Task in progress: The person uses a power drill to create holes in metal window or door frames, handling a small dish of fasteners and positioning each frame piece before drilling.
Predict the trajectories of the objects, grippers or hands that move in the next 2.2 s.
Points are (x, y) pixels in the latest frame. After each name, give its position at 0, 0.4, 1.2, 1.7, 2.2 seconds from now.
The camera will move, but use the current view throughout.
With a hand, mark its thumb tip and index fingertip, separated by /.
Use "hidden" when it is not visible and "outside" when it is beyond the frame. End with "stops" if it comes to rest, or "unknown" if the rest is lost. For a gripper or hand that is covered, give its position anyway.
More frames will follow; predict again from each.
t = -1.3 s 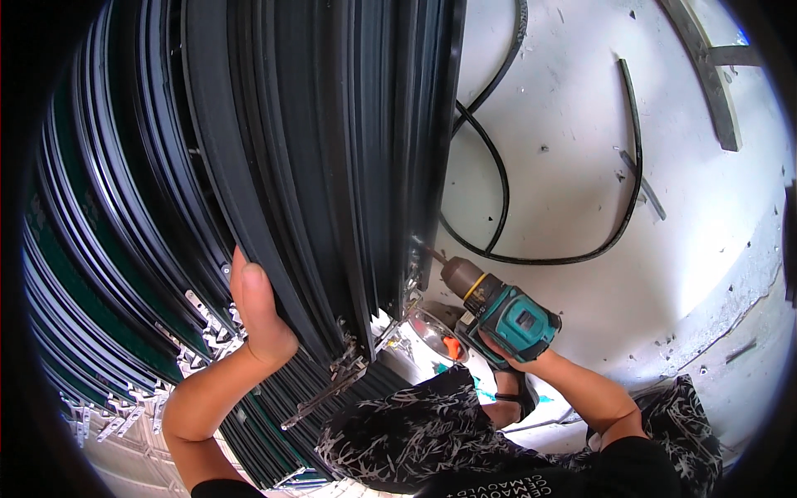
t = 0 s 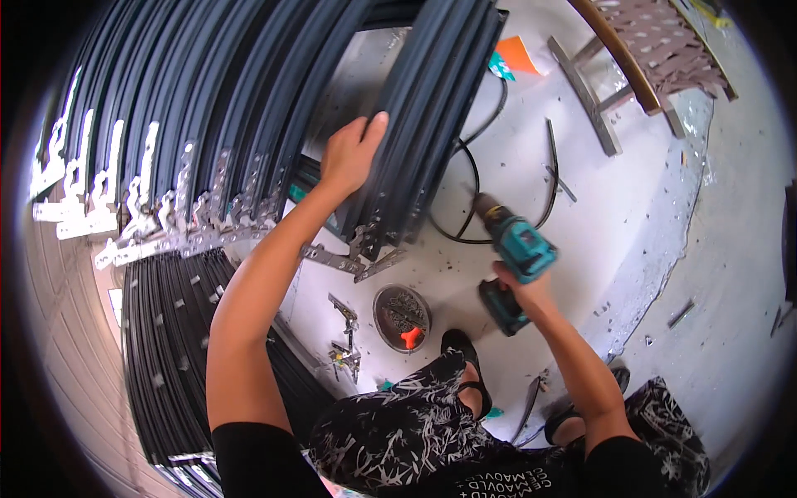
teal cordless drill: (514, 253) (633, 223) (618, 247) (632, 246) (643, 239)
left hand: (385, 115)/(372, 136) (263, 161)/(311, 163) (460, 166)/(446, 175) (434, 338)/(440, 328) (399, 333)/(396, 319)
right hand: (500, 266)/(507, 256) (606, 221)/(614, 218) (593, 241)/(600, 239) (604, 255)/(610, 242) (648, 270)/(647, 236)

